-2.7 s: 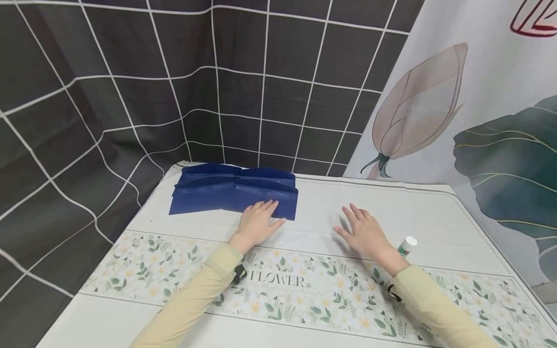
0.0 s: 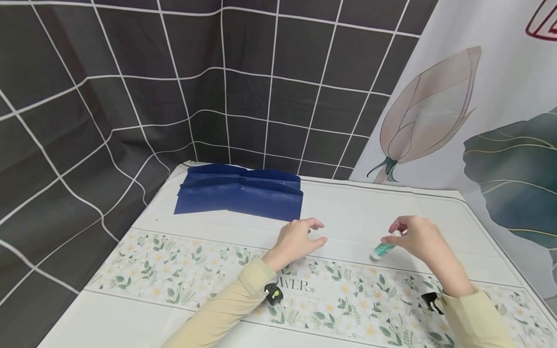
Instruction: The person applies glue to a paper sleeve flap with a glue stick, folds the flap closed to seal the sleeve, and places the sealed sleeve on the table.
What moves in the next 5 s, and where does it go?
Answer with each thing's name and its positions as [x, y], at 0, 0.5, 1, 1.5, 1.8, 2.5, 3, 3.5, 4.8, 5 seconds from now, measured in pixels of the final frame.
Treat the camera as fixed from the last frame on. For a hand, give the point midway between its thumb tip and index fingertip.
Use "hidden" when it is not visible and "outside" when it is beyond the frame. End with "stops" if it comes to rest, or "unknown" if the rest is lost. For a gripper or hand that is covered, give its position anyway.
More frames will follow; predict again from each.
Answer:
green and white glue stick: [382, 250] [352, 237] [331, 234] [327, 232] [326, 232] [320, 227] stops
white glue stick cap: hidden hidden [346, 228] [344, 226] [343, 227] [359, 224] [373, 232] [378, 246] [382, 250] [382, 250]
right hand: [392, 240] [365, 229] [347, 228] [343, 229] [344, 229] [359, 225] [373, 233] [378, 249] [380, 250] [375, 245]

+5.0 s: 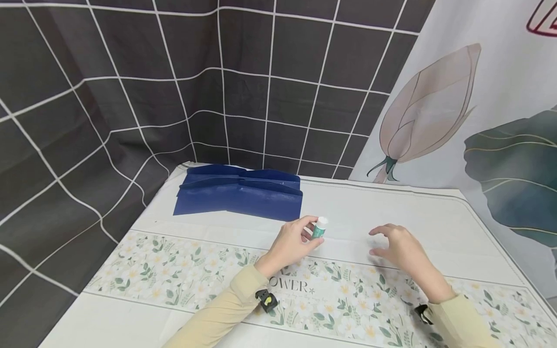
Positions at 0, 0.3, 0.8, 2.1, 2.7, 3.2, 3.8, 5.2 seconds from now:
left hand: [326, 230] [328, 230] [330, 226] [328, 220] [328, 222] [325, 217] stops
right hand: [375, 245] [358, 240] [340, 240] [340, 233] [336, 235] [337, 231] stops

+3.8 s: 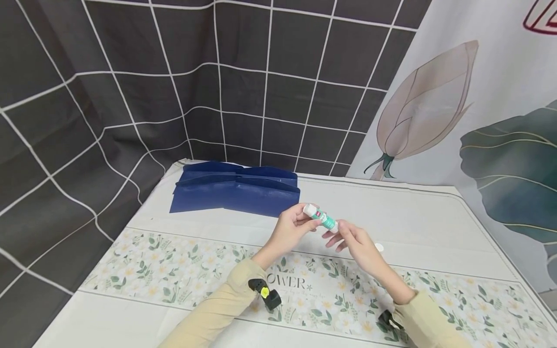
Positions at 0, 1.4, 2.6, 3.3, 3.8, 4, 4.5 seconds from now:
green and white glue stick: [322, 217] [322, 217] [328, 216] [329, 222] stops
left hand: [324, 215] [323, 215] [317, 213] [278, 191] [253, 177] [246, 178] [240, 178]
right hand: [335, 227] [336, 227] [340, 226] [344, 233] stops

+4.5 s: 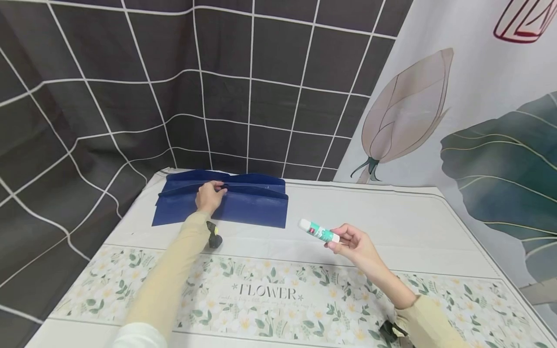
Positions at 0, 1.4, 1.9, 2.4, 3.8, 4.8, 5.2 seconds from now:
dark blue paper sleeve: [252, 208] [253, 207] [258, 207] [266, 211] [292, 258] stops
left hand: [226, 186] [224, 186] [229, 182] [237, 186] [260, 228] stops
right hand: [333, 242] [333, 243] [335, 241] [337, 241] [345, 243] stops

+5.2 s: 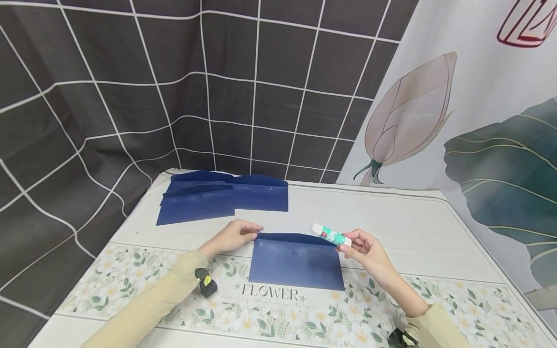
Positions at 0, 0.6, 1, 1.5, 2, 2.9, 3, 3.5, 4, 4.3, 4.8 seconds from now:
left hand: [263, 232] [278, 271] [280, 297] [280, 298] unknown
right hand: [346, 245] [347, 241] [346, 237] [348, 232] [344, 237] [337, 241] [337, 241] [335, 241] [334, 241] [332, 241] [329, 241]

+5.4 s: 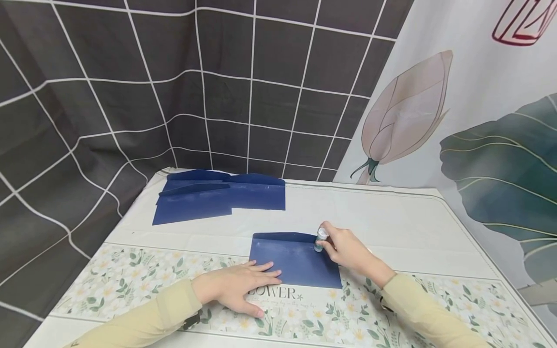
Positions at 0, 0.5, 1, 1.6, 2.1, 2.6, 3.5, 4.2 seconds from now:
green and white glue stick: [321, 239] [318, 238] [313, 239] [308, 238] [302, 238] [296, 238] [285, 237] [275, 237]
right hand: [321, 240] [318, 240] [313, 239] [308, 239] [302, 239] [296, 239] [284, 239] [274, 238]

